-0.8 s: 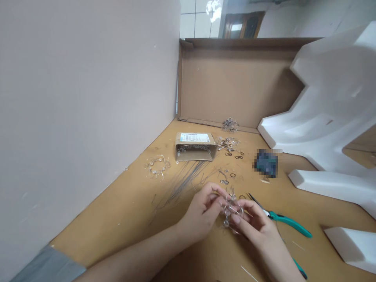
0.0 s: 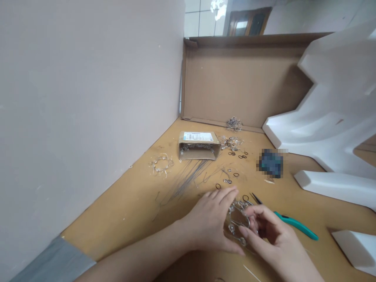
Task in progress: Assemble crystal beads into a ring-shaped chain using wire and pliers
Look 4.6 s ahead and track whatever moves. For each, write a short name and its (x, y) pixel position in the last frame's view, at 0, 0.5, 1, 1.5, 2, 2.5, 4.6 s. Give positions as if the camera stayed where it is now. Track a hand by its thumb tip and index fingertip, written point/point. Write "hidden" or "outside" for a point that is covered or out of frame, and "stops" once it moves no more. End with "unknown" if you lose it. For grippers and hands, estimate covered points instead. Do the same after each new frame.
large crystal bead and wire ring bundle: (238, 221) (241, 216) (245, 233) (247, 215) (242, 218) (240, 221) (234, 217)
left hand: (244, 253)/(240, 193) (247, 240)/(237, 205) (255, 256)/(264, 254) (249, 237)/(252, 228) (228, 223)/(249, 200) (242, 237)/(246, 202) (226, 219)/(234, 195)
right hand: (241, 223)/(245, 218) (267, 218)/(262, 201) (230, 251)/(231, 198) (237, 224)/(230, 199) (232, 221)/(230, 207) unknown

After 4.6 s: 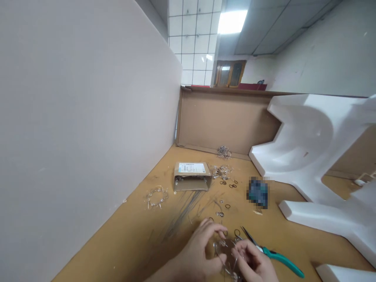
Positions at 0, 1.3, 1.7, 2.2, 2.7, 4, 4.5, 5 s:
large crystal bead and wire ring bundle: (227, 257) (230, 245) (233, 246) (230, 250) (230, 253) (218, 254) (221, 264) (220, 264)
left hand: (220, 260)/(226, 232) (218, 233)/(219, 227) (228, 251)/(225, 230) (221, 236)/(224, 236) (222, 238)/(223, 238) (219, 280)/(226, 231) (216, 265)/(223, 240) (214, 266)/(224, 243)

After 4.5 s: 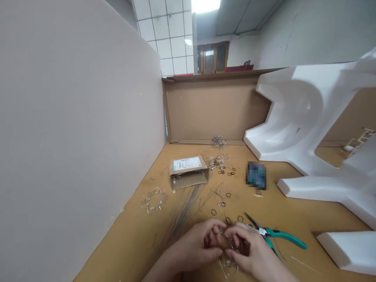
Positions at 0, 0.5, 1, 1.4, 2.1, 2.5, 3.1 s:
large crystal bead and wire ring bundle: (228, 255) (227, 254) (226, 250) (224, 250) (225, 254) (225, 250) (222, 237)
left hand: (222, 257)/(227, 231) (221, 258)/(229, 233) (224, 267)/(228, 243) (220, 253)/(227, 230) (219, 251)/(229, 226) (217, 243)/(225, 219) (230, 264)/(220, 214)
right hand: (232, 251)/(227, 245) (234, 250)/(223, 239) (232, 245)/(223, 237) (233, 250)/(221, 233) (236, 254)/(217, 232) (234, 243)/(222, 223) (238, 239)/(225, 218)

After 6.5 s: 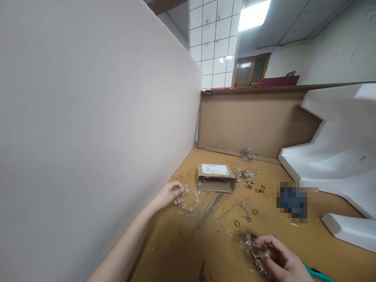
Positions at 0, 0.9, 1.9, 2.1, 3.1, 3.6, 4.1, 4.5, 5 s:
large crystal bead and wire ring bundle: (255, 254) (252, 269) (249, 280) outside (237, 281) stops
small crystal bead wire ring: (189, 200) (232, 224) (235, 218) stops
small black elastic ring: (237, 223) (237, 223) (237, 223) (237, 223) (237, 223) (237, 223) (248, 232) (259, 241) (260, 243)
left hand: (187, 189)/(183, 193) (222, 214)/(221, 215) (227, 253)/(235, 259) (241, 265)/(241, 259) (234, 254)/(235, 253) (243, 233)/(252, 237) (242, 232)/(247, 238) (261, 249)/(261, 242) (259, 244)/(259, 245)
right hand: (257, 252)/(256, 245) outside/(246, 259) (259, 276)/(247, 253) (265, 262)/(258, 252) (267, 243)/(264, 247) (267, 242)/(269, 249) (264, 250)/(258, 254) (259, 241)/(262, 251) (257, 241)/(258, 248)

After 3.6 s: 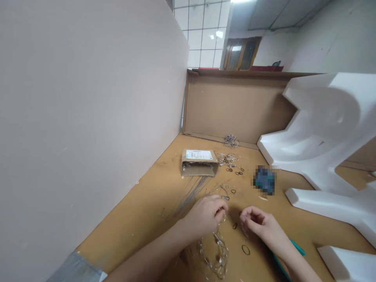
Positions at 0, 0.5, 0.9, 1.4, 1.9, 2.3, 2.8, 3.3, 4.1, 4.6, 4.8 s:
green-handled needle-nose pliers: (289, 246) (289, 246) (289, 246) (289, 246) (266, 234) (272, 230) (275, 229) (282, 215) stops
small black elastic ring: (235, 226) (239, 223) (243, 221) (245, 219) (226, 195) (220, 196) (203, 180) (217, 190) (239, 205) (250, 206) (242, 209)
short curved beaded wire: (244, 230) hidden hidden hidden (243, 219) (243, 219) (243, 219) (243, 219) hidden hidden hidden
left hand: (222, 212)/(229, 215) (221, 211)/(225, 216) (236, 224)/(237, 218) (235, 221)/(235, 221) (227, 211)/(231, 200) (226, 206)/(228, 199) (209, 184)/(209, 180) (230, 221)/(228, 222) (226, 216)/(225, 222) (233, 225)/(237, 232) (233, 225)/(243, 223)
right hand: (242, 217)/(243, 223) (239, 224)/(234, 228) (235, 218)/(237, 225) (234, 218)/(234, 223) (285, 267)/(273, 230) (292, 256)/(273, 232) (285, 241)/(283, 236) (251, 223)/(246, 211) (228, 221)/(226, 222) (237, 221)/(237, 222) (244, 224)/(242, 218)

